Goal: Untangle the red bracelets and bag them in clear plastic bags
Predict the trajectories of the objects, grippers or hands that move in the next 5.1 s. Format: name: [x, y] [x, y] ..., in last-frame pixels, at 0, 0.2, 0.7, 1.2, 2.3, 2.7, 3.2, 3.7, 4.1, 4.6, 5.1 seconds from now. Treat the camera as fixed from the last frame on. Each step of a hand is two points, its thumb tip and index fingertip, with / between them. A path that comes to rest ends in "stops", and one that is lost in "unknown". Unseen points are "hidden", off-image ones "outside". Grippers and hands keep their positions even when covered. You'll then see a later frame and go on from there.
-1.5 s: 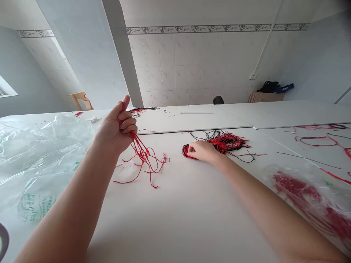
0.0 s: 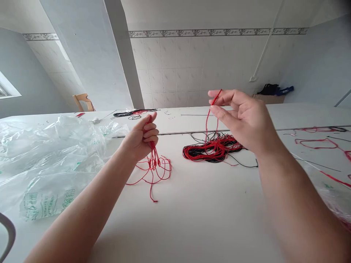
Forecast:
bunch of red cord bracelets: [154, 159] [158, 161] [168, 160] [170, 159] [171, 162] [170, 163] [168, 163] [162, 158] [129, 142] [147, 151] [149, 151]
red cord bracelet: [212, 111] [195, 132] [182, 151] [179, 159] hidden hidden hidden hidden hidden hidden hidden
left hand: [151, 116]/[153, 114] [160, 120]/[163, 119] [172, 128]/[178, 128] [172, 127]/[180, 128] [172, 127]/[181, 128] [172, 126]/[183, 130] [171, 124]/[181, 128] [159, 123]/[163, 126] [103, 99]/[91, 97] [141, 115]/[134, 116] [142, 114]/[134, 115]
right hand: [214, 109]/[215, 110] [199, 123]/[203, 125] [179, 127]/[181, 128] [176, 135]/[175, 137] [169, 140]/[174, 150] [168, 142]/[168, 150] [164, 147]/[163, 151] [164, 146]/[162, 155] [181, 128]/[175, 133] [190, 157]/[190, 157] [235, 105]/[236, 109]

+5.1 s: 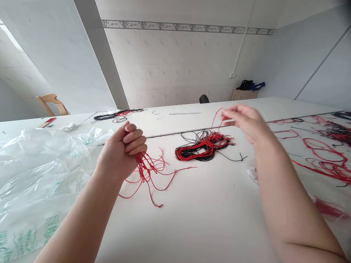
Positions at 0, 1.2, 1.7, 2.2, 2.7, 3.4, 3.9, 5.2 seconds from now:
bunch of red cord bracelets: [145, 167] [154, 171] [160, 169] [161, 164] [161, 164] [160, 166] [159, 168] [145, 167]
red cord bracelet: [214, 123] [164, 142] [167, 150] hidden hidden hidden hidden hidden
left hand: [133, 126]/[125, 131] [153, 133]/[155, 139] [159, 135]/[168, 135] [157, 131]/[167, 130] [157, 131]/[166, 130] [157, 131]/[167, 132] [156, 131]/[166, 131] [134, 128]/[133, 128]
right hand: [223, 111]/[224, 114] [164, 132]/[166, 132] [167, 138]/[166, 138] [162, 144]/[162, 144] [158, 146]/[167, 156] [158, 144]/[152, 148] [156, 147]/[157, 157] [186, 155]/[186, 158]

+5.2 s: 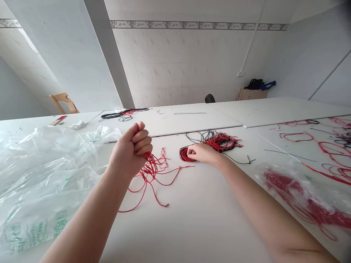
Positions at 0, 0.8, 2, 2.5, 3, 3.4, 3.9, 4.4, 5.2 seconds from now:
red cord bracelet: hidden hidden hidden hidden [224, 126] [214, 132] [196, 161] [198, 176] [202, 170]
left hand: [140, 127]/[140, 127] [144, 127]/[144, 129] [146, 127]/[144, 128] [145, 127]/[143, 128] [146, 128]/[143, 129] [146, 127]/[143, 129] [155, 130]/[154, 135] [148, 127]/[149, 131] [139, 122]/[138, 126]
right hand: [191, 156]/[191, 158] [187, 159]/[187, 158] [193, 162]/[191, 164] [193, 149]/[193, 149] [227, 117]/[229, 119] [224, 114]/[220, 115] [191, 143]/[192, 146] [195, 176]/[198, 173] [212, 149]/[209, 146]

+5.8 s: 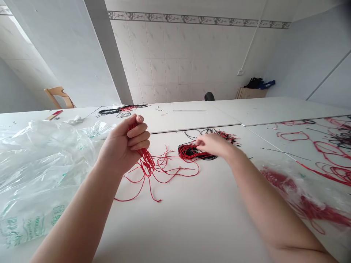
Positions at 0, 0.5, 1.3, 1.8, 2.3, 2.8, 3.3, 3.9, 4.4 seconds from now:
bunch of red cord bracelets: [147, 162] [146, 162] [142, 161] [143, 161] [150, 166] [150, 165] [148, 164] [148, 166] [158, 166]
red cord bracelet: [189, 169] [179, 172] [184, 140] [241, 136] [196, 173] [194, 161] [236, 171] [179, 156] [177, 157]
left hand: [140, 117]/[135, 121] [138, 118]/[135, 121] [131, 114]/[126, 117] [134, 117]/[131, 119] [145, 122]/[145, 127] [143, 121]/[143, 126] [140, 120]/[140, 124] [144, 120]/[144, 127] [161, 128]/[174, 135]
right hand: [200, 147]/[198, 148] [172, 162]/[172, 164] [184, 134]/[184, 136] [256, 95]/[253, 113] [206, 161]/[210, 163] [195, 136]/[202, 140] [271, 116]/[265, 134] [179, 133]/[182, 139] [175, 138]/[170, 131]

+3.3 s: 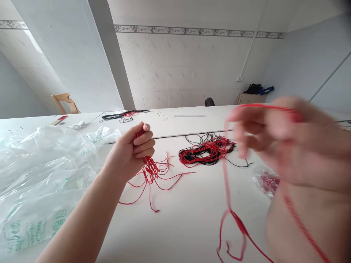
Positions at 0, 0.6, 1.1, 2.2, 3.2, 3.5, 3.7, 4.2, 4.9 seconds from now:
bunch of red cord bracelets: [150, 169] [150, 170] [160, 170] [165, 164] [162, 165] stops
red cord bracelet: [233, 175] [180, 161] [178, 162] hidden hidden hidden hidden hidden hidden
left hand: [144, 126]/[144, 131] [147, 127]/[147, 133] [163, 134]/[175, 141] [164, 133]/[175, 130] [163, 131]/[174, 129] [163, 132]/[176, 133] [163, 133]/[177, 135] [164, 132]/[177, 133] [161, 131]/[173, 135]
right hand: [259, 125]/[257, 141] [180, 139]/[183, 144] [176, 143]/[171, 137] [164, 149]/[170, 160] [160, 150]/[157, 159] [160, 153]/[156, 160] [163, 150]/[161, 163] [158, 153]/[160, 167] [163, 149]/[172, 163]

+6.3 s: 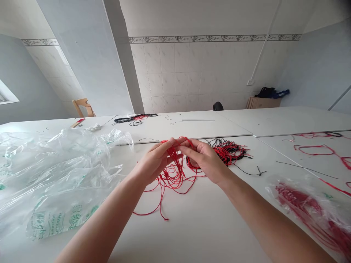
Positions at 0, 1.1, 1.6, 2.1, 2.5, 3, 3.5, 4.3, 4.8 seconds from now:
left hand: [175, 137]/[186, 140] [172, 137]/[187, 141] [173, 136]/[187, 141] [172, 135]/[186, 140] [171, 134]/[185, 142] [171, 134]/[186, 143] [171, 133]/[188, 141] [173, 135]/[186, 151] [178, 140]/[192, 149]
right hand: [179, 146]/[180, 151] [185, 141]/[185, 149] [176, 151]/[175, 152] [176, 150]/[173, 150] [172, 157]/[170, 152] [178, 150]/[175, 150] [175, 150]/[171, 148] [181, 146]/[175, 149] [177, 147]/[177, 154]

